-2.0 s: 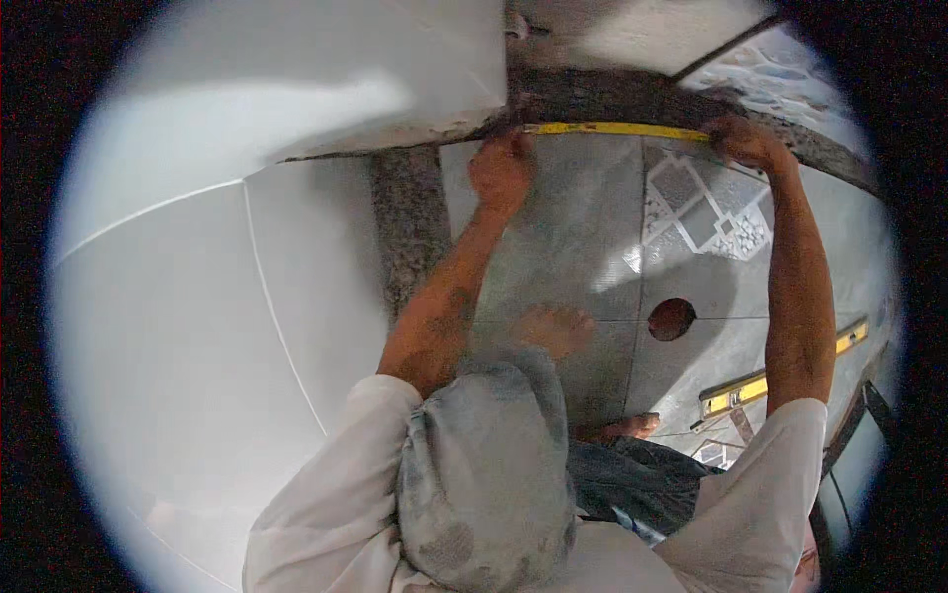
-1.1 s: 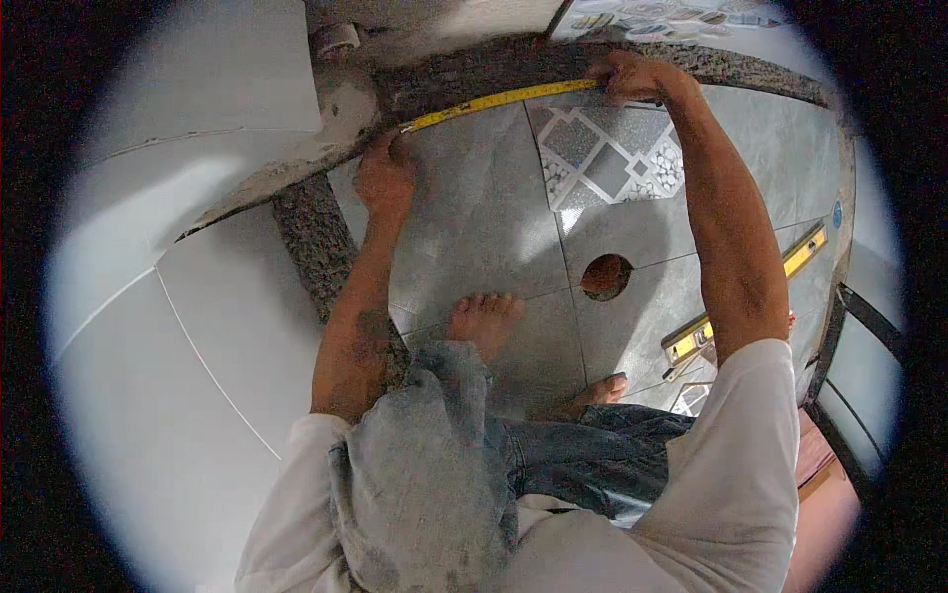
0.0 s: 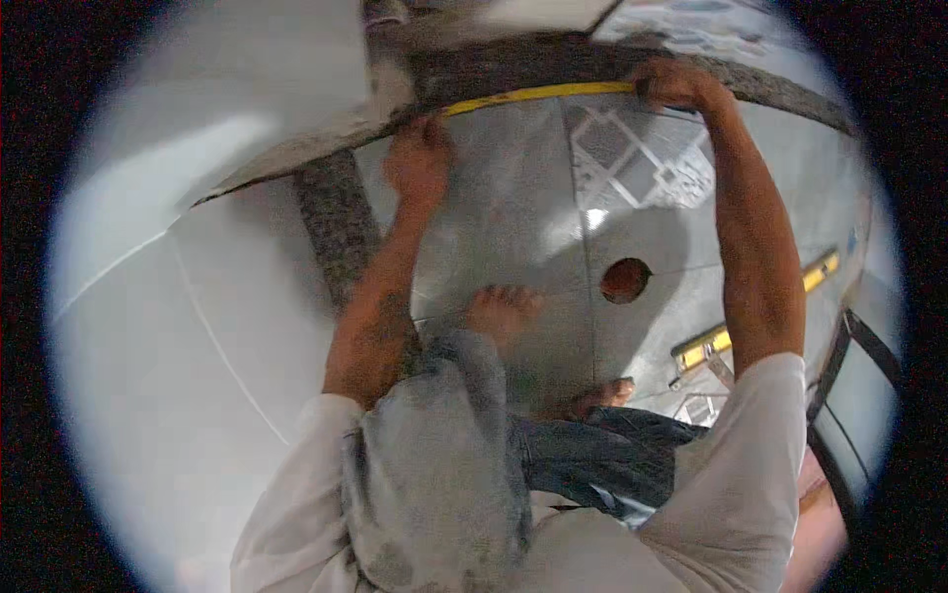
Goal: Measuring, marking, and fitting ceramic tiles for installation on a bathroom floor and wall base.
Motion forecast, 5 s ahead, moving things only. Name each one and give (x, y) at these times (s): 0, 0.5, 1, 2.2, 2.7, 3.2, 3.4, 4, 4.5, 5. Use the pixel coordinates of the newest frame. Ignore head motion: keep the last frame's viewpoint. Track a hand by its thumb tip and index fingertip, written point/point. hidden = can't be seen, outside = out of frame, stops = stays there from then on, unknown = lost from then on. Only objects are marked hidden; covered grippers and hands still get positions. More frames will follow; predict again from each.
blue tape measure with yellow blade: (641, 87) (634, 86) (636, 87) (704, 232) (735, 274) (734, 264) (727, 255) (725, 248) (726, 246) (732, 254)
short yellow pencil: hidden hidden hidden hidden hidden hidden hidden (509, 185) (553, 175) (608, 174)
left hand: (436, 125)/(430, 121) (435, 124)/(424, 119) (435, 124)/(422, 119) (571, 136)/(557, 122) (620, 181)/(629, 163) (624, 185)/(620, 173) (595, 170)/(590, 153) (522, 153)/(529, 162) (558, 159)/(562, 174) (625, 187)/(612, 174)
right hand: (647, 91)/(635, 76) (653, 110)/(628, 93) (653, 106)/(631, 84) (714, 253)/(706, 222) (726, 290)/(725, 257) (727, 278)/(728, 245) (729, 284)/(729, 248) (730, 279)/(724, 247) (728, 284)/(726, 256) (732, 278)/(728, 247)

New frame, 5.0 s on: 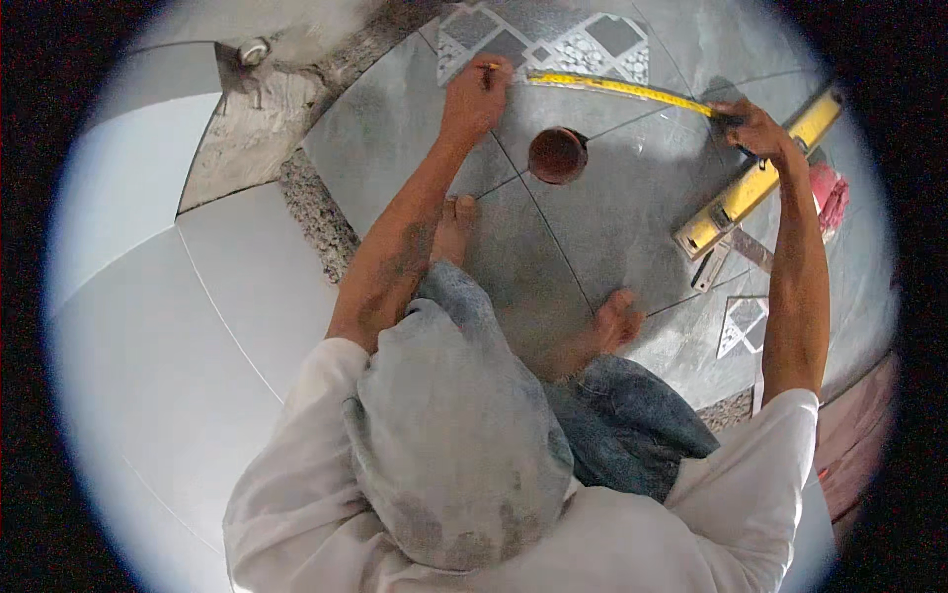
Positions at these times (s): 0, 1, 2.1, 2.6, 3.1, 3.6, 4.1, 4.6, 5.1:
metal try square: (744, 246) (744, 246) (744, 246) (758, 265) (585, 84) (549, 47) (540, 44) stops
short yellow pencil: (490, 67) (514, 67) hidden hidden hidden hidden hidden hidden hidden
left hand: (509, 69)/(501, 67) (527, 71)/(521, 70) (457, 117)/(468, 122) (496, 101)/(502, 104) (561, 132)/(564, 135) (546, 121)/(535, 108) (542, 120)/(531, 114) (541, 116)/(531, 110) (517, 104)/(510, 101)
right hand: (729, 138)/(708, 106) (728, 136)/(714, 106) (780, 205)/(800, 210) (720, 291)/(731, 294) (642, 200)/(638, 163) (607, 130)/(603, 100) (593, 127)/(589, 97) (592, 126)/(588, 95) (575, 124)/(570, 85)

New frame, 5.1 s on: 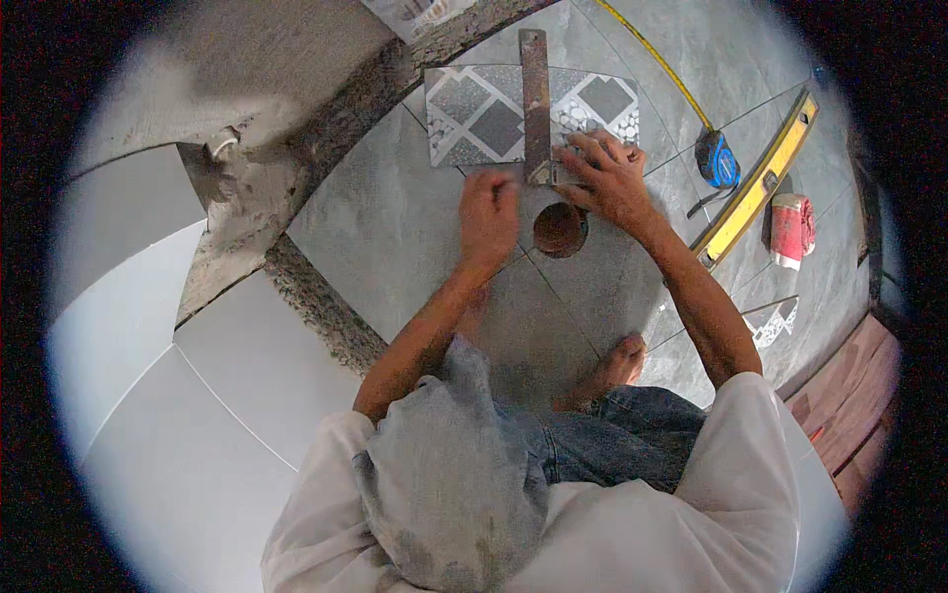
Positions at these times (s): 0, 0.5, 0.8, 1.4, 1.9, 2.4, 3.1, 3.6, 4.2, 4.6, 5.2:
blue tape measure with yellow blade: (717, 160) (717, 160) (717, 160) (717, 160) (717, 160) (717, 160) (717, 160) (717, 160) (717, 160) (711, 144) (496, 280)
metal try square: (536, 122) (536, 121) (535, 120) (535, 124) (535, 122) (534, 121) (536, 119) (542, 117) (627, 263) stops
short yellow pencil: hidden (510, 165) (499, 159) (496, 165) (502, 168) (509, 167) (512, 99) hidden hidden hidden hidden
left hand: (515, 183)/(505, 177) (513, 167)/(513, 159) (509, 166)/(505, 155) (503, 171)/(501, 159) (509, 174)/(504, 164) (515, 174)/(510, 162) (514, 102)/(514, 97) (511, 202)/(502, 199) (413, 207)/(406, 202) (403, 240)/(402, 230) (384, 270)/(382, 263)

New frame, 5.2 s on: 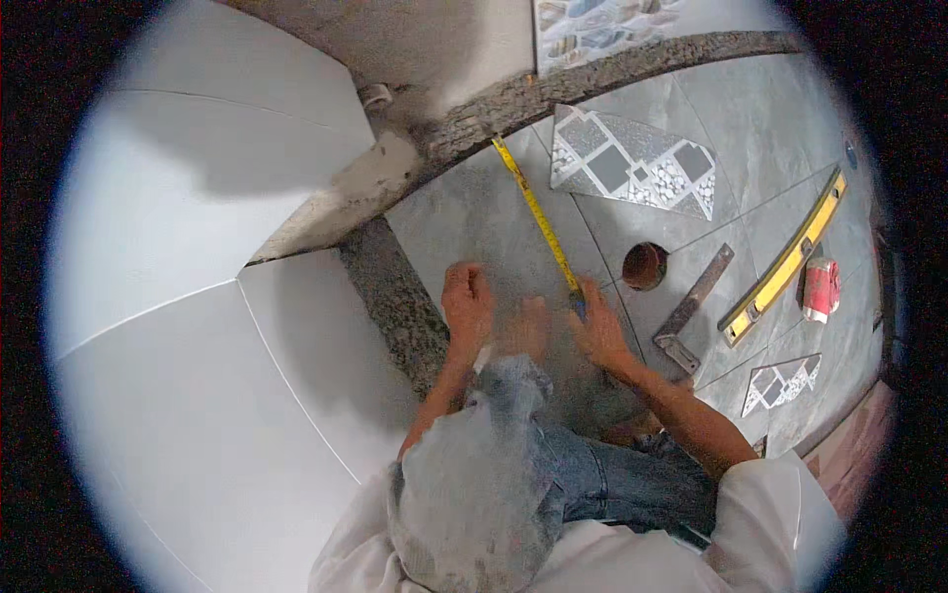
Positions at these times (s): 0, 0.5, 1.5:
blue tape measure with yellow blade: (579, 304) (569, 245) (586, 238)
left hand: (478, 273)/(477, 267) (488, 251)/(488, 243) (486, 260)/(484, 249)
right hand: (568, 315)/(583, 280) (559, 253)/(581, 224) (577, 245)/(594, 217)

